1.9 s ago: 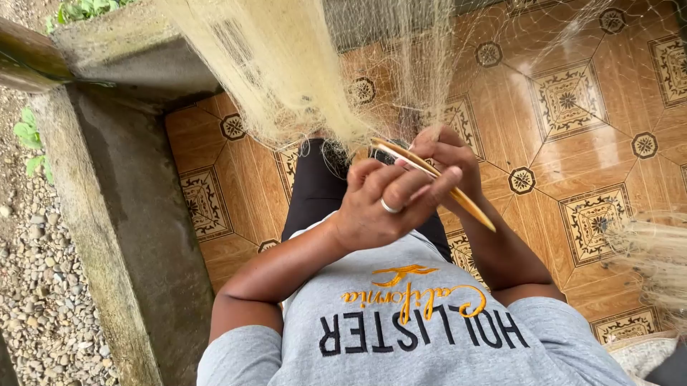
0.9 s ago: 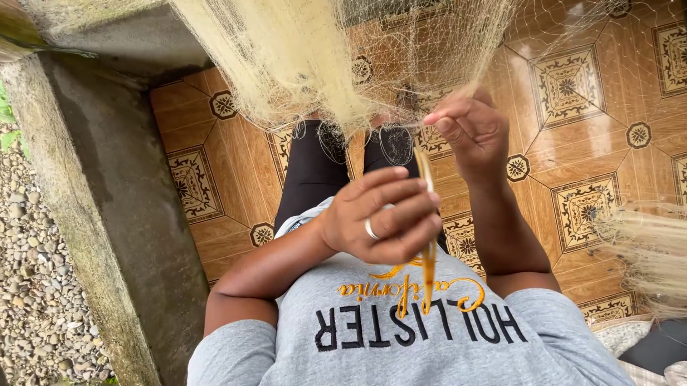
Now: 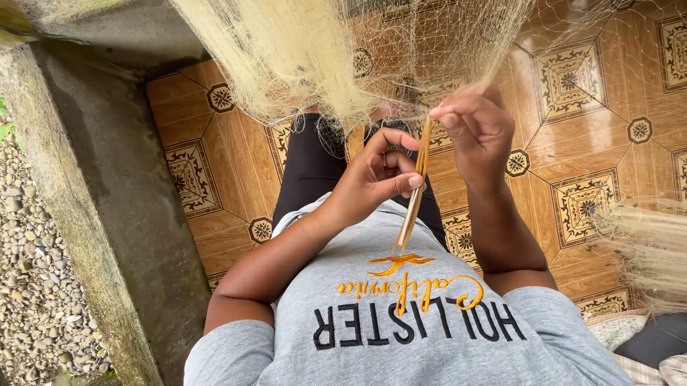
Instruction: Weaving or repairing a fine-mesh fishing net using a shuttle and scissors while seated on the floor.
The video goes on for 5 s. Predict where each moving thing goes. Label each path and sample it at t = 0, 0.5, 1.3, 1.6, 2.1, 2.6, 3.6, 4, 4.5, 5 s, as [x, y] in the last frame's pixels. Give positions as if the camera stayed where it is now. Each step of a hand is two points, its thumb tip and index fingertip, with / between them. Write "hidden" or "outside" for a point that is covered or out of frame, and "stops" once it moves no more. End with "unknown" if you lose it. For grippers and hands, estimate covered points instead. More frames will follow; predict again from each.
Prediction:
yellow-orange netting shuttle: [416, 184] [412, 180] [401, 138] [348, 170] [390, 155] [379, 170] [382, 183] [382, 179] [394, 186] [366, 127]
pale yellow fine-mesh fishing net: [349, 56] [348, 56] [349, 56] [348, 57] [349, 60] [349, 63] [346, 59] [339, 36] [339, 31] [349, 56]
left hand: [419, 179]/[415, 143] [413, 175]/[405, 139] [406, 135]/[408, 111] [350, 175]/[372, 162] [411, 157]/[405, 115] [396, 158]/[415, 146] [388, 170]/[420, 155] [386, 168]/[415, 150] [395, 167]/[423, 159] [394, 127]/[398, 98]
right hand: [444, 113]/[435, 113] [444, 116]/[435, 116] [438, 121]/[429, 120] [441, 119]/[430, 117] [439, 119]/[428, 117] [437, 125]/[426, 121] [430, 136]/[427, 129] [428, 139]/[420, 134] [423, 129]/[420, 133] [457, 115]/[445, 117]

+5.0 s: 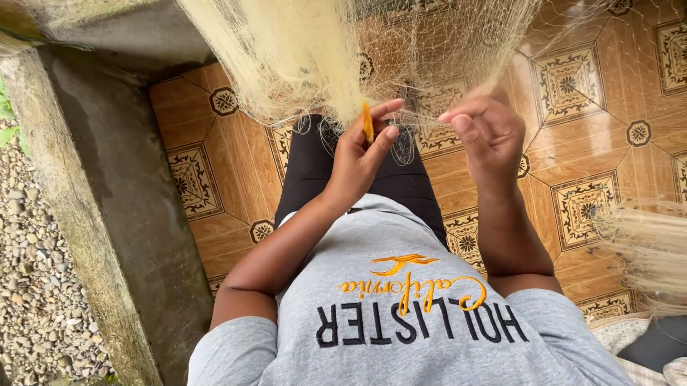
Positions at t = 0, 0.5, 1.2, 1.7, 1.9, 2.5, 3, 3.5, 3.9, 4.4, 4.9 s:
yellow-orange netting shuttle: [368, 129] [372, 110] [350, 111] [351, 106] [350, 116] [398, 114] [398, 116] [390, 114] [393, 125] [398, 121] [403, 122]
pale yellow fine-mesh fishing net: [352, 59] [354, 66] [360, 70] [359, 74] [358, 75] stops
left hand: [396, 129]/[401, 100] [399, 109]/[398, 106] [373, 108]/[375, 111] [382, 103]/[377, 102] [380, 105]/[374, 91] [433, 118]/[433, 119] [425, 120]/[424, 121] [417, 113]/[418, 112] [433, 129]/[434, 112] [431, 122]/[428, 120] [431, 121]/[430, 120]
right hand: [458, 117]/[446, 119] [460, 120]/[444, 114] [464, 104]/[459, 89] [458, 112]/[454, 111] [458, 109]/[454, 108] [460, 113]/[456, 101] [456, 114]/[449, 116] stops

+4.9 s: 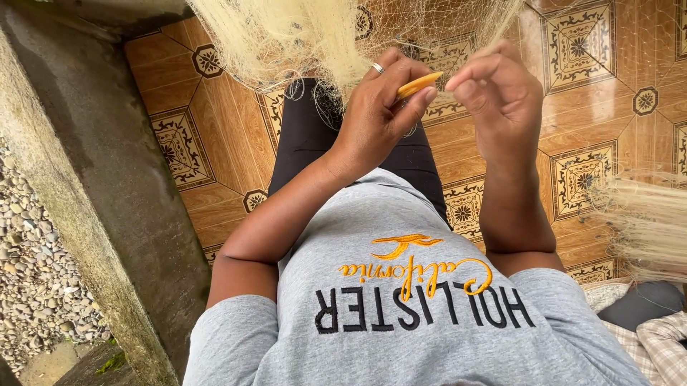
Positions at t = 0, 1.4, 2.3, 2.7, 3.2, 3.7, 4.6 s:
yellow-orange netting shuttle: [404, 92] [418, 109] [408, 92] [434, 106] [483, 184] [444, 189] [364, 125]
left hand: [435, 92]/[433, 91] [409, 122]/[416, 93] [396, 95]/[420, 74] [431, 112]/[469, 90] [493, 186]/[520, 190] [445, 203]/[466, 189] [371, 125]/[364, 111]
right hand: [461, 85]/[455, 88] [456, 84]/[464, 81] [438, 98]/[447, 97] [422, 118]/[428, 108] [433, 101]/[440, 100] [456, 91]/[457, 91] [458, 99]/[461, 96]

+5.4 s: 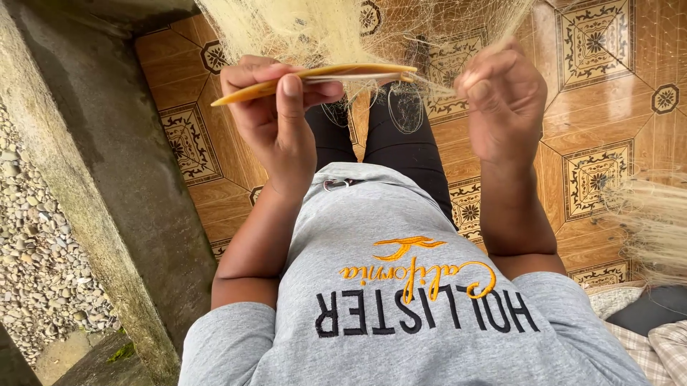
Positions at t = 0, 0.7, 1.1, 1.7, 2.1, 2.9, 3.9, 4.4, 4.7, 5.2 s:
yellow-orange netting shuttle: [313, 77] [385, 135] [426, 170] [425, 169] [424, 160] [421, 171] [426, 171] [425, 152] [419, 138] [403, 108]
left hand: [287, 79]/[275, 67] [396, 125]/[400, 93] [438, 160]/[448, 132] [437, 153]/[454, 127] [436, 152]/[449, 124] [433, 154]/[447, 130] [437, 152]/[445, 127] [432, 142]/[438, 116] [428, 128]/[433, 103] [415, 109]/[416, 83]
right hand: [473, 87]/[479, 84] [476, 79]/[482, 78] [474, 85]/[473, 84] [465, 93]/[467, 91] [465, 94]/[464, 93] [457, 92]/[458, 90] [450, 98]/[452, 97] [455, 95]/[452, 95] [453, 97]/[452, 94] [453, 89]/[456, 87]

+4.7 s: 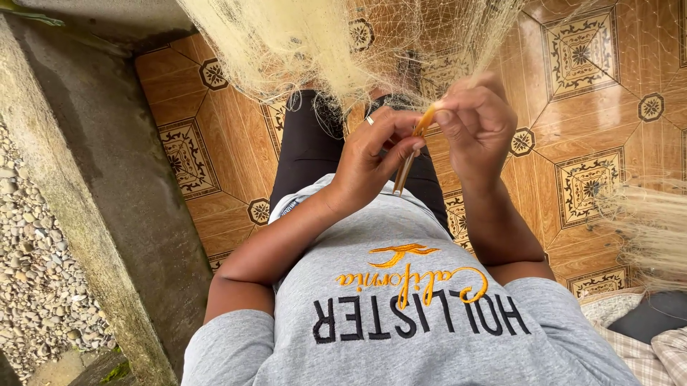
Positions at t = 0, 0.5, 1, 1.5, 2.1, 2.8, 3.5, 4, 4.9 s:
yellow-orange netting shuttle: [412, 148] [395, 120] [318, 169] [376, 146] [372, 168] [379, 159] [369, 170] [366, 164] [384, 100]
pale yellow fine-mesh fishing net: [348, 49] [349, 47] [348, 53] [349, 56] [350, 56] [335, 19] [329, 19] [336, 15] [342, 37]
left hand: [420, 138]/[424, 115] [406, 120]/[406, 96] [341, 157]/[342, 155] [401, 149]/[401, 121] [408, 165]/[386, 173] [406, 153]/[391, 165] [397, 159]/[383, 174] [393, 164]/[378, 177] [417, 102]/[416, 102]
right hand: [443, 108]/[443, 106] [443, 101]/[446, 99] [445, 97]/[443, 97] [440, 95]/[444, 93] [439, 96]/[441, 96] [427, 108]/[426, 108] [431, 110]/[430, 108] [441, 97]/[434, 96] [448, 98]/[440, 92]

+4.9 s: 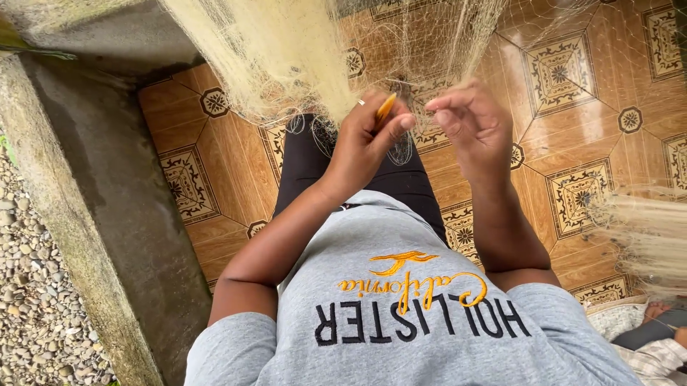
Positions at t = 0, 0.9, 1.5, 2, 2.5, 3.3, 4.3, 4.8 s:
yellow-orange netting shuttle: [381, 115] hidden [355, 257] hidden hidden [375, 154] [418, 139] [418, 139]
pale yellow fine-mesh fishing net: [341, 59] [344, 58] [330, 45] [330, 41] [331, 48] [349, 78] [343, 66] [346, 63]
small metal scissors: [346, 207] [346, 207] [346, 207] [346, 207] [346, 207] [346, 207] [337, 215] [333, 218]
left hand: [412, 116]/[411, 116] [384, 131]/[379, 105] [412, 192]/[417, 194] [377, 162]/[381, 165] [383, 174]/[381, 172] [360, 126]/[382, 136] [339, 196]/[341, 195] [325, 218]/[333, 220]
right hand: [441, 112]/[433, 107] [439, 116]/[436, 113] [421, 128]/[424, 131] [426, 122]/[424, 119] [423, 121]/[411, 135] [436, 140]/[440, 137] [476, 116]/[479, 116] [471, 122]/[477, 123]

